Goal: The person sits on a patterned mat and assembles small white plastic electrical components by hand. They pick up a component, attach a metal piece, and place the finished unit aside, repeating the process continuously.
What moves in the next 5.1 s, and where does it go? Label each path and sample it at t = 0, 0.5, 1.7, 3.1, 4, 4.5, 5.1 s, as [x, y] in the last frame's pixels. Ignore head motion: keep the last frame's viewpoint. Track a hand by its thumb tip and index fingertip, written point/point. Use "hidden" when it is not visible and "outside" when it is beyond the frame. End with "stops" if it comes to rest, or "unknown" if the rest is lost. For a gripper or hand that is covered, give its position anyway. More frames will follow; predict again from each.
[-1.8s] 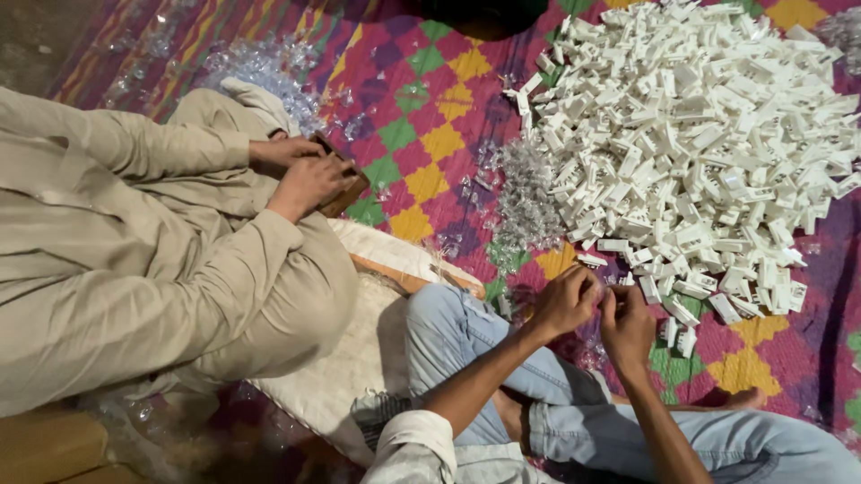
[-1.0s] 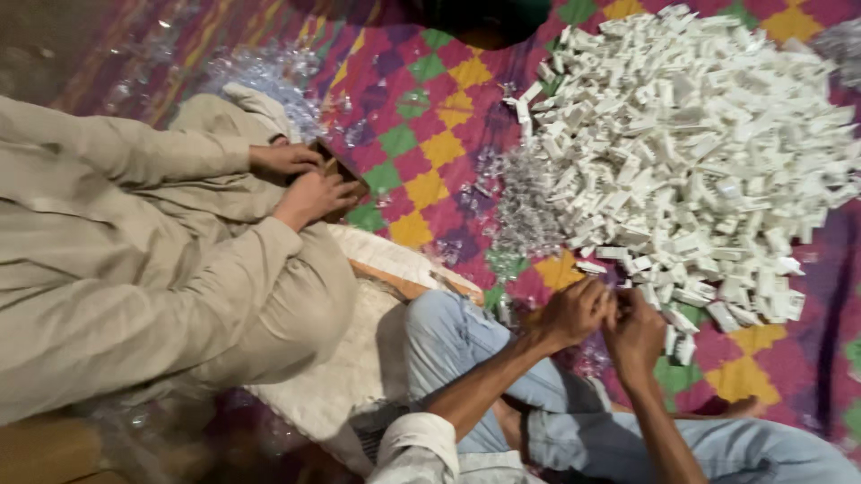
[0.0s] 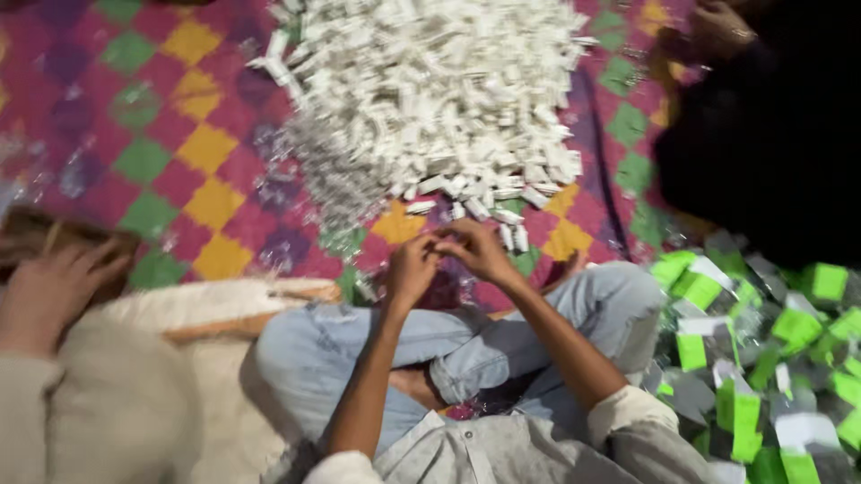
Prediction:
small clear plastic part: [439, 243] [443, 248] [430, 247] [428, 245] [432, 242] [425, 251] [420, 252]
left hand: [439, 247]/[439, 243] [443, 249]/[438, 247] [425, 238]/[428, 239] [424, 242]/[423, 247] [430, 242]/[421, 244] [424, 243]/[420, 248] [417, 244]/[414, 249]
right hand: [439, 244]/[438, 231] [450, 246]/[452, 237] [434, 252]/[453, 248] [433, 244]/[429, 237] [436, 243]/[434, 240] [432, 249]/[428, 244] [443, 233]/[440, 232]

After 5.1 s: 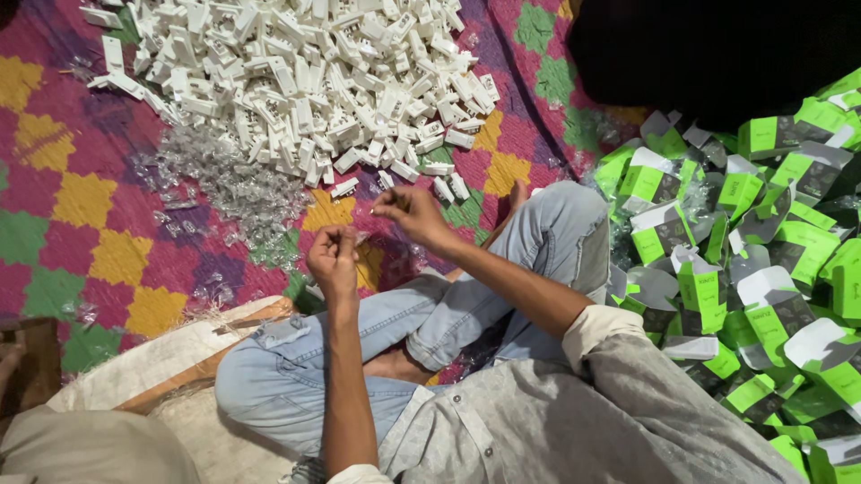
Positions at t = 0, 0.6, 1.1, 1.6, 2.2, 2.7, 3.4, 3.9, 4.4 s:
small yellow-handled screwdriver: [396, 200] [381, 209] [389, 204] [394, 208] [390, 209] stops
small clear plastic part: [357, 237] [282, 229] hidden hidden hidden hidden hidden hidden hidden
small clear plastic part: hidden hidden hidden hidden [315, 211] [361, 232] [357, 231] [358, 223] [357, 223]
left hand: [350, 229]/[349, 235] [282, 231]/[282, 245] [268, 250]/[206, 255] [285, 232]/[258, 213] [317, 220]/[317, 214] [355, 229]/[362, 231] [347, 223]/[361, 231] [354, 225]/[352, 224] [353, 222]/[355, 222]
right hand: [374, 208]/[371, 208] [375, 220]/[373, 216] [377, 214]/[377, 209] [380, 215]/[379, 211] [371, 217]/[366, 210] [363, 228]/[357, 226] [362, 227]/[359, 231] [367, 218]/[367, 224] [365, 221]/[363, 222]

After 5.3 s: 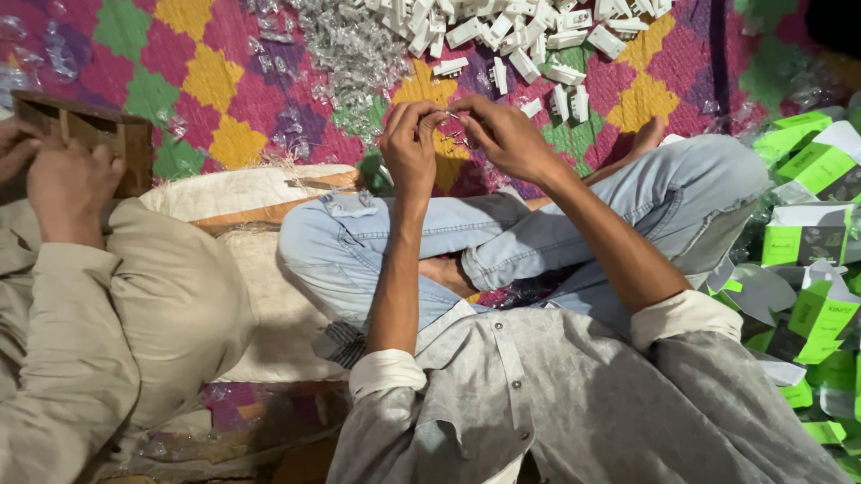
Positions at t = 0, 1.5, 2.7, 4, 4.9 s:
small clear plastic part: [445, 117] [455, 111] [440, 124] [426, 144] [446, 106]
left hand: [441, 108]/[435, 106] [440, 113]/[445, 100] [432, 128]/[430, 119] [399, 122]/[398, 122] [439, 109]/[440, 100]
right hand: [461, 121]/[452, 109] [460, 113]/[463, 104] [452, 125]/[454, 112] [440, 156]/[443, 152] [453, 110]/[448, 99]

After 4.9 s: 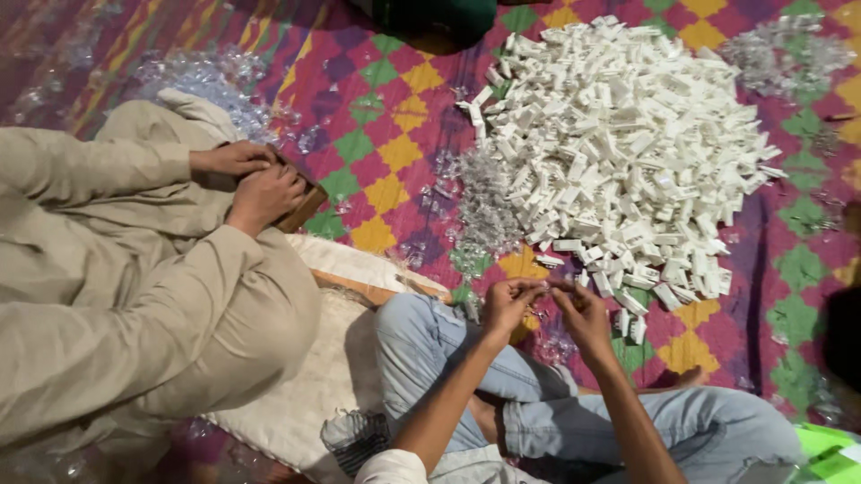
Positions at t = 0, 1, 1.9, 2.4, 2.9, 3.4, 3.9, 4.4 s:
small yellow-handled screwdriver: hidden [566, 306] [582, 305] [613, 296] [597, 301] [581, 307] [579, 308] hidden
small clear plastic part: [546, 286] [539, 302] [520, 278] hidden hidden hidden hidden hidden
left hand: [542, 286]/[543, 281] [536, 303]/[537, 306] [516, 281]/[513, 284] [478, 265]/[443, 248] [510, 255]/[510, 244] [548, 306]/[551, 300] [554, 304]/[552, 299] [555, 306]/[549, 295]
right hand: [552, 292]/[548, 284] [544, 303]/[540, 302] [571, 303]/[573, 302] [598, 286]/[595, 287] [582, 307]/[591, 313] [565, 312]/[572, 298] [562, 307]/[561, 312] [562, 310]/[560, 307]

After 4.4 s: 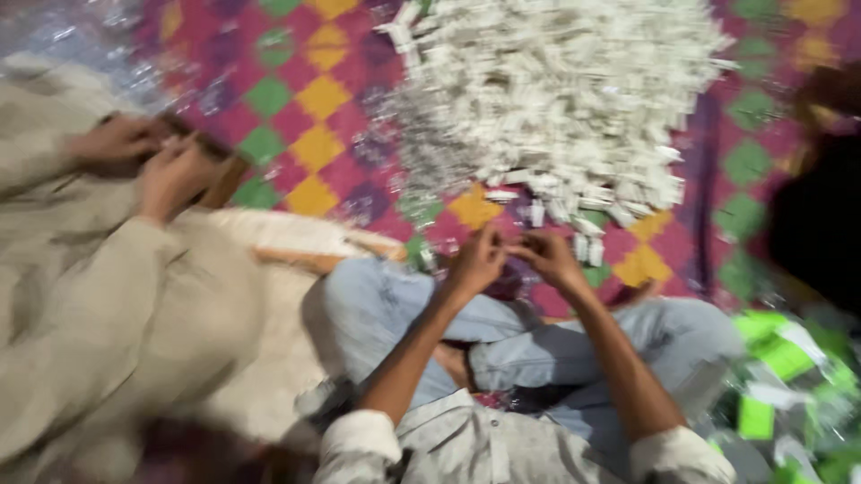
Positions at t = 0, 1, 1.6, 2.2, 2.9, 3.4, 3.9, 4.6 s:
left hand: [503, 245]/[496, 235] [487, 233]/[485, 233] [485, 237]/[485, 235] [485, 236]/[486, 230] [483, 234]/[482, 228] [495, 235]/[492, 230] [499, 231]/[495, 229] [499, 221]/[497, 218]

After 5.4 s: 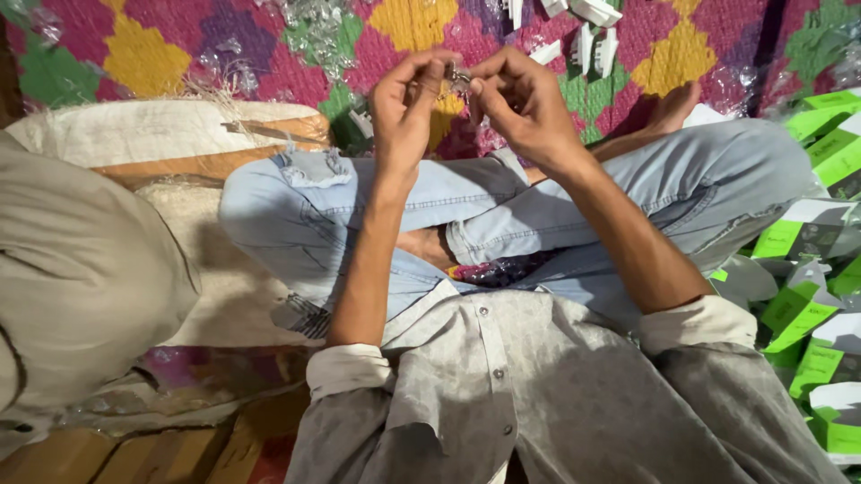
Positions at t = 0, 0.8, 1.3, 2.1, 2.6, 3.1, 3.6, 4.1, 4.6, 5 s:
small clear plastic part: [457, 78] [457, 78] [460, 81] [408, 92] [447, 89] [464, 95] [471, 106] [488, 148] [437, 89] [443, 86]
left hand: [440, 71]/[450, 62] [431, 77]/[443, 65] [440, 91]/[449, 75] [397, 79]/[398, 74] [438, 84]/[440, 77] [451, 88]/[446, 73] [455, 104]/[461, 98] [482, 152]/[488, 151] [432, 98]/[438, 82] [438, 97]/[427, 74]
right hand: [478, 86]/[474, 83] [468, 69]/[464, 67] [462, 79]/[460, 76] [506, 40]/[503, 28] [459, 101]/[471, 90] [479, 98]/[491, 91] [500, 101]/[498, 94] [546, 36]/[545, 31] [445, 141]/[447, 125] [462, 92]/[446, 80]

